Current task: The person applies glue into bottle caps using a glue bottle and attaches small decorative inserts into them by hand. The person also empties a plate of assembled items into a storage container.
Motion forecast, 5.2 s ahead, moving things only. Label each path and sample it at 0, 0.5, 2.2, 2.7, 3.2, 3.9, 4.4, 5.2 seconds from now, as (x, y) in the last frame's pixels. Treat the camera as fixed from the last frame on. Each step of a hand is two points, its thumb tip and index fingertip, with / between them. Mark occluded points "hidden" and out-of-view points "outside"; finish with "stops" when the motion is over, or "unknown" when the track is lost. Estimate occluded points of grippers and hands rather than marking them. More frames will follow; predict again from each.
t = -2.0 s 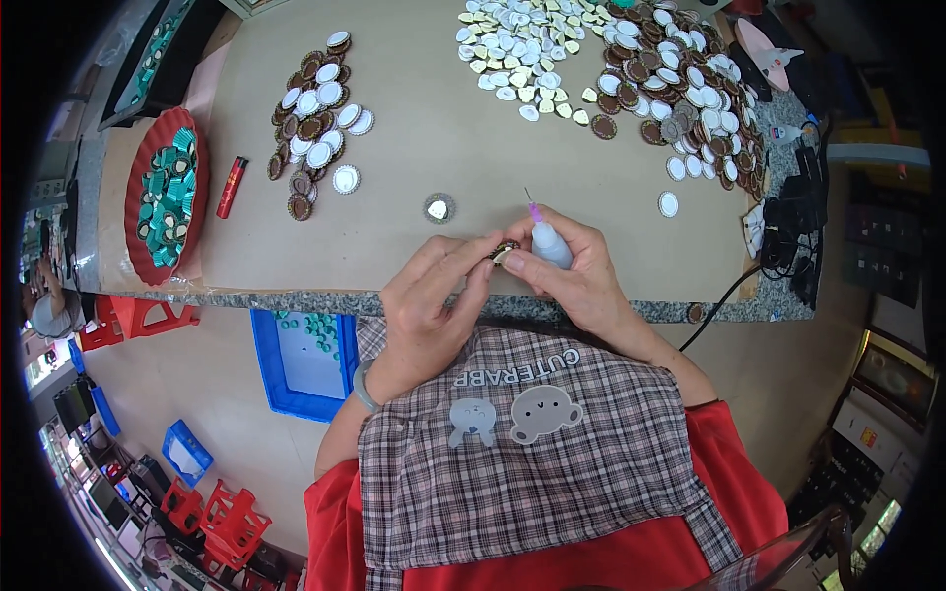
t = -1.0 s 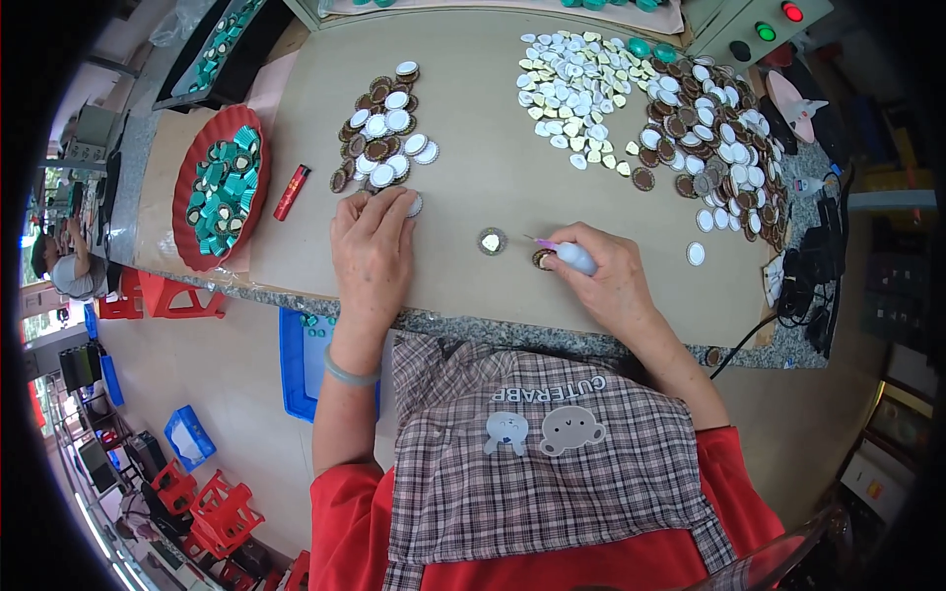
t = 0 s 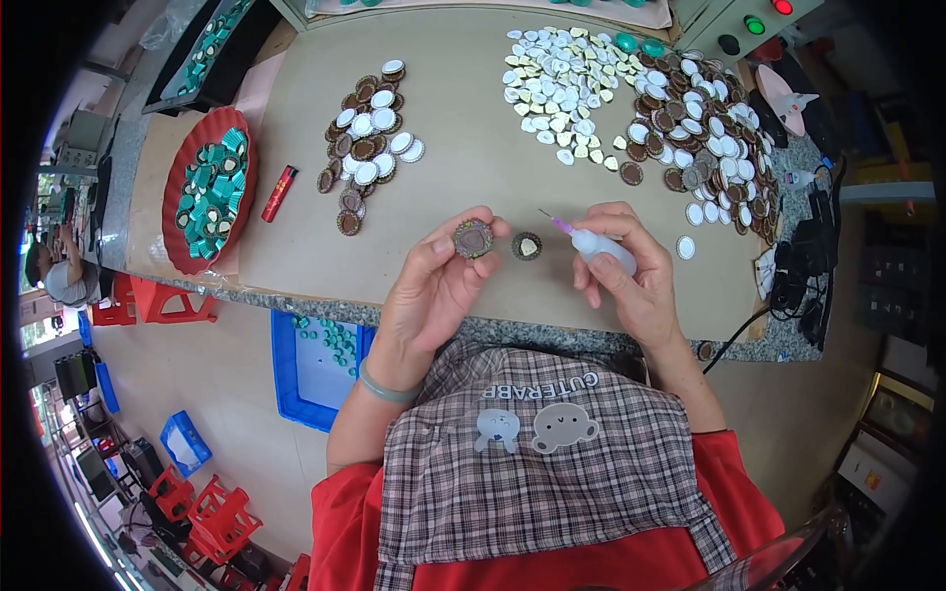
glue bottle with purple nozzle: (602, 251) (621, 242) (591, 279) (630, 255) (649, 173) (622, 229) (591, 254) (578, 262)
round brown cap: (473, 238) (498, 252) (506, 246) (499, 250) (492, 252) (514, 254) (527, 267) (526, 270)
small gold insert: (610, 163) (610, 163) (610, 163) (610, 163) (610, 163) (559, 242) (530, 269) (526, 270)
left hand: (437, 236)/(485, 212) (469, 257)/(493, 218) (489, 260)/(498, 216) (480, 260)/(500, 221) (470, 260)/(489, 224) (497, 263)/(513, 228) (511, 276)/(520, 243) (523, 282)/(532, 248)
right hand: (591, 256)/(585, 221) (598, 252)/(623, 197) (568, 296)/(603, 230) (616, 264)/(648, 208) (628, 174)/(632, 154) (572, 239)/(572, 230) (540, 268)/(552, 252) (535, 272)/(544, 254)

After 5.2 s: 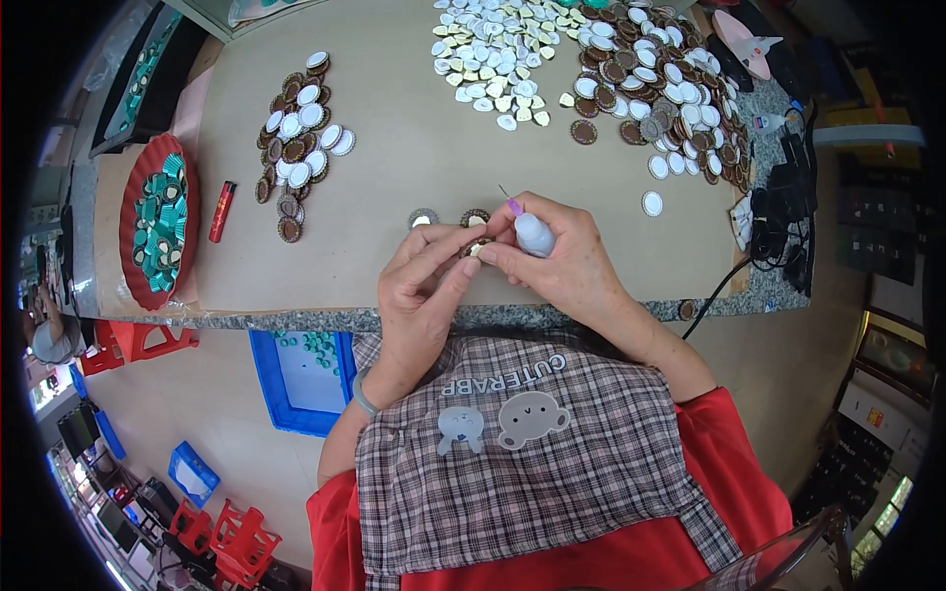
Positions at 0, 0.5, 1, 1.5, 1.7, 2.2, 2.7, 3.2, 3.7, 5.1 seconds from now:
glue bottle with purple nozzle: (532, 233) (533, 254) (542, 250) (539, 237) (543, 237) (544, 246) (549, 217) (545, 215) (548, 214) (554, 238)
red scalloped plate: (157, 222) (157, 222) (157, 222) (157, 222) (157, 222) (157, 222) (157, 222) (171, 216) (129, 228) (88, 108)
batch of teal caps: (160, 225) (160, 225) (160, 225) (160, 225) (160, 225) (160, 225) (160, 225) (176, 220) (129, 233) (130, 80)
round brown cap: (476, 250) (483, 255) (483, 251) (484, 254) (482, 251) (486, 262) (498, 235) (497, 236) (503, 233) (505, 235)
small gold insert: (476, 250) (483, 255) (484, 253) (485, 256) (481, 251) (484, 265) (498, 236) (496, 236) (503, 233) (504, 235)
left hand: (474, 264)/(479, 225) (476, 261)/(483, 236) (473, 261)/(472, 236) (476, 262)/(475, 238) (469, 257)/(470, 232) (459, 263)/(457, 248) (305, 234)/(278, 216) (150, 293)/(141, 303) (114, 316)/(115, 309) (83, 132)/(65, 154)
right hand: (486, 251)/(495, 230) (488, 260)/(501, 249) (493, 255)/(499, 243) (498, 249)/(497, 251) (509, 234)/(494, 239) (503, 251)/(504, 243) (520, 226)/(523, 210) (515, 218)/(519, 205) (517, 215)/(522, 205) (529, 220)/(528, 212)

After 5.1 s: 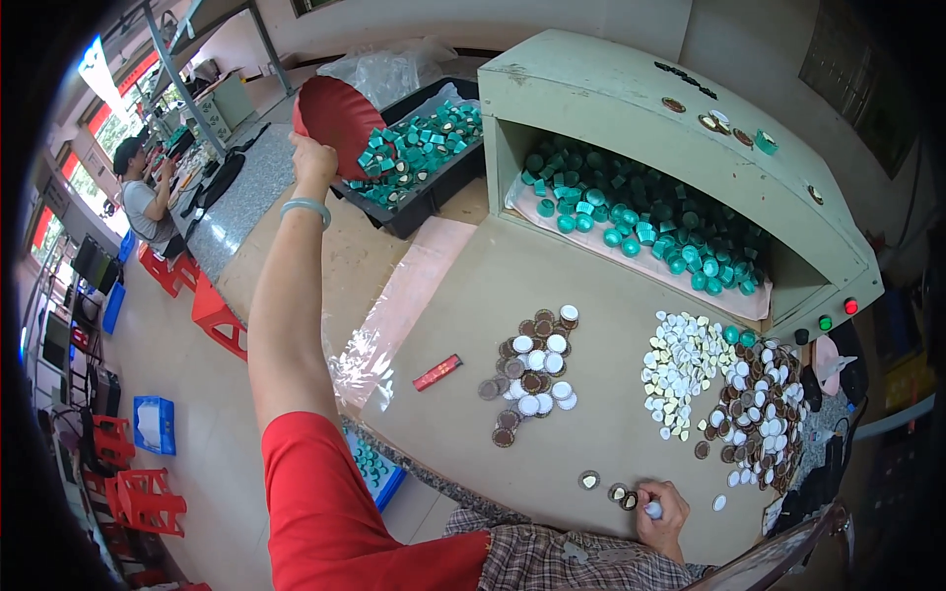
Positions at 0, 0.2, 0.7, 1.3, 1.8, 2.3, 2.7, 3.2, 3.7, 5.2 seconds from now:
glue bottle with purple nozzle: (653, 510) (653, 507) (652, 507) (668, 502) (668, 507) (671, 509) (663, 516) (682, 515) (673, 536) (657, 540)
red scalloped plate: (337, 126) (344, 118) (294, 137) (342, 299) (353, 311) stops
round brown cap: (503, 437) (503, 437) (503, 437) (503, 437) (501, 434) (563, 495) (592, 511) (602, 513) (611, 516) (607, 509)
left hand: (327, 147)/(297, 140) (317, 146)/(294, 120) (272, 184)/(244, 164) (304, 352)/(294, 349) (502, 441)/(494, 423) (560, 488)/(572, 477) (581, 507)/(603, 489) (590, 510)/(610, 490) (593, 518)/(614, 491) (593, 514)/(607, 484)
right hand: (642, 493)/(646, 489) (643, 491)/(647, 489) (641, 492)/(646, 491) (652, 484)/(657, 482) (650, 488)/(655, 486) (658, 503)/(671, 484) (655, 518)/(664, 495) (670, 519)/(685, 494) (658, 541)/(692, 509) (637, 545)/(677, 519)

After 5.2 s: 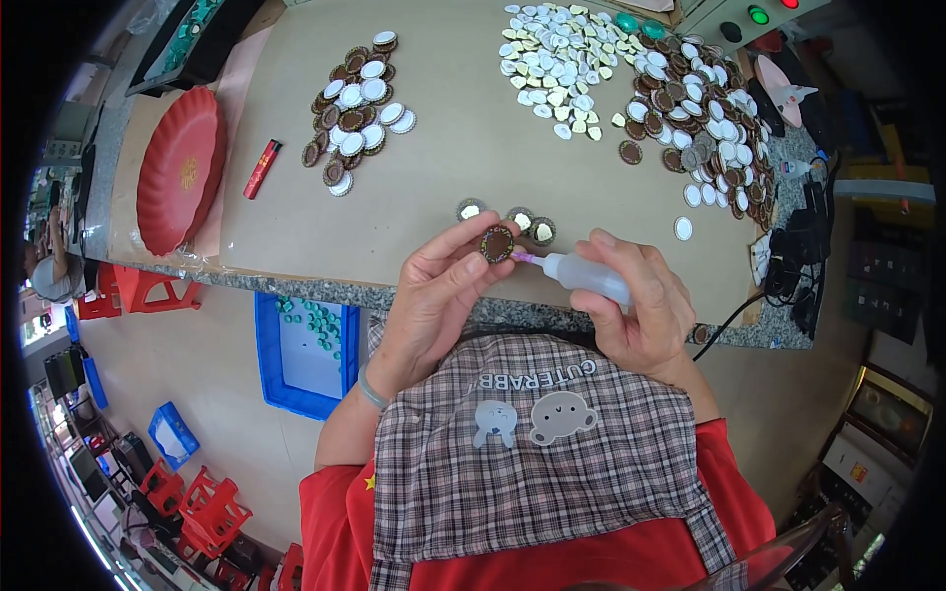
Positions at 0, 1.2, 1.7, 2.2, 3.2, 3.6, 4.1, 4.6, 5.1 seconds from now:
glue bottle with purple nozzle: (587, 276) (609, 129) (570, 133) (612, 157) (585, 250) (585, 245) (574, 259) (573, 274) (578, 255)
round brown cap: (497, 244) (486, 248) (487, 249) (488, 249) (515, 258) (523, 263) (522, 265) (525, 269) (527, 257)
small gold insert: hidden hidden hidden (578, 174) (532, 265) (527, 266) (524, 266) (527, 269) (528, 257)
right hand: (563, 293)/(605, 229) (586, 144)/(603, 131) (566, 140)/(577, 128) (588, 173)/(589, 167) (543, 257)/(539, 251) (536, 258)/(550, 248) (530, 267)/(544, 254) (534, 271)/(541, 258) (541, 255)/(541, 252)

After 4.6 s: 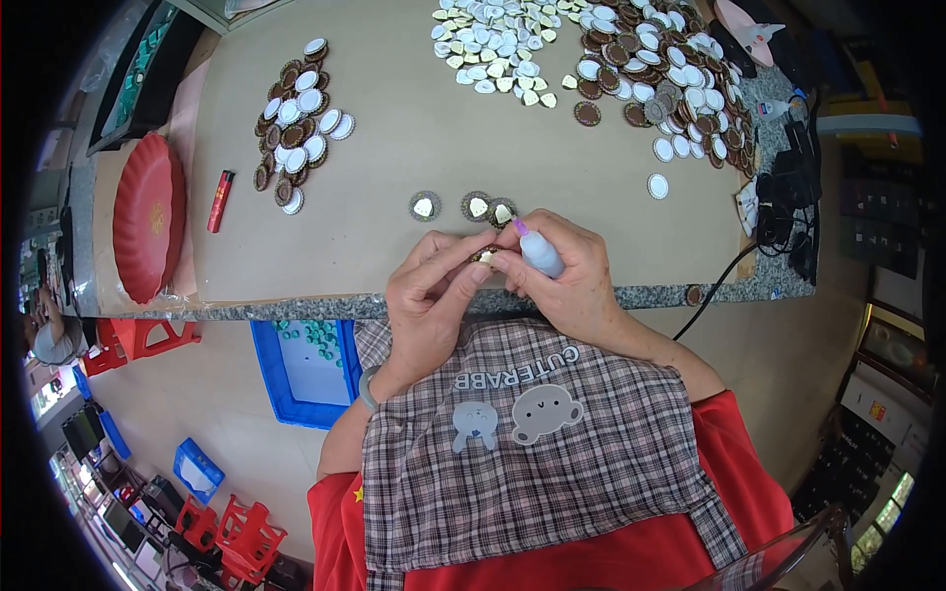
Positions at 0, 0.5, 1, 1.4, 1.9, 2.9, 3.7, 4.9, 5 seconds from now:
glue bottle with purple nozzle: (540, 253) (543, 232) (541, 242) (544, 239) (578, 180) (578, 200) (583, 209) (560, 242) (558, 245)
round brown cap: (486, 256) (487, 243) (493, 251) (501, 249) (531, 183) (514, 200) stops
round brown cap: (284, 192) (284, 192) (284, 192) (284, 192) (273, 193) (440, 219) (458, 232) stops
small gold insert: (486, 256) (487, 243) (494, 253) (501, 250) (533, 183) (514, 200) stops
left hand: (481, 269)/(487, 235) (478, 253)/(484, 222) (482, 264)/(488, 224) (479, 262)/(485, 224) (283, 199)/(263, 178) (422, 226)/(447, 182) (430, 244)/(452, 195) (446, 249)/(460, 200) (446, 248)/(457, 199)
right hand: (498, 255)/(503, 241) (502, 238)/(502, 235) (502, 248)/(498, 240) (501, 253)/(500, 240) (543, 179)/(544, 167) (536, 210)/(532, 187) (552, 232)/(579, 169) (544, 258)/(575, 194) (542, 262)/(574, 198)

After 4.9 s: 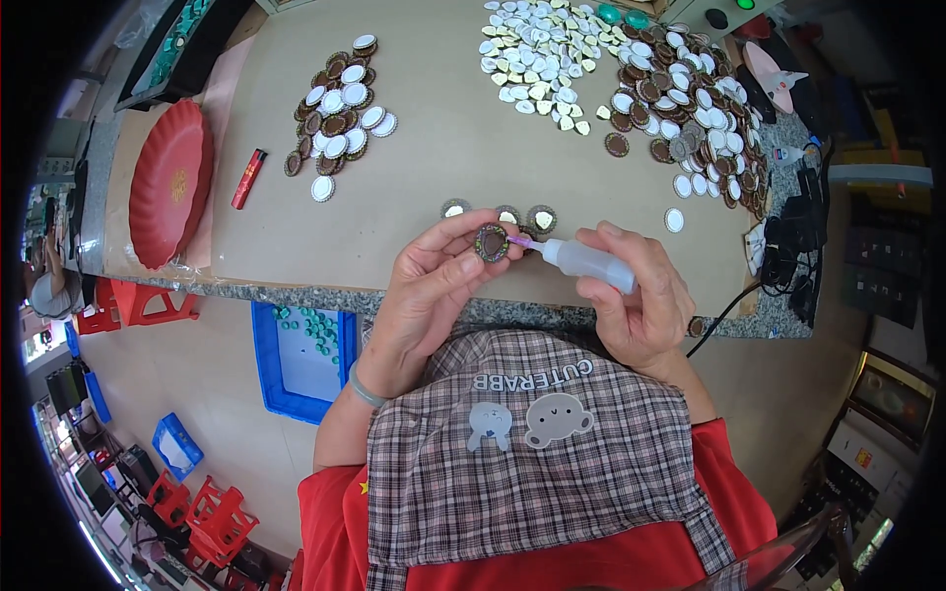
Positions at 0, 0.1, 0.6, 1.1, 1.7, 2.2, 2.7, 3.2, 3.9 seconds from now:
glue bottle with purple nozzle: (588, 263) (587, 265) (583, 267) (637, 213) (591, 136) (625, 190) (603, 238) (579, 252) (566, 253)
round brown cap: (491, 242) (490, 240) (496, 238) (484, 241) (485, 245) (486, 248) (500, 252) (514, 258) (514, 261)
small gold insert: (582, 127) (582, 127) (582, 127) (582, 127) (577, 164) (571, 197) (539, 247) (518, 259) (516, 260)
right hand: (570, 276)/(609, 220) (568, 280)/(608, 223) (559, 282)/(596, 222) (618, 231)/(637, 193) (600, 135)/(593, 122) (575, 203)/(571, 189) (554, 247)/(550, 235) (526, 260)/(533, 252) (524, 257)/(537, 248)

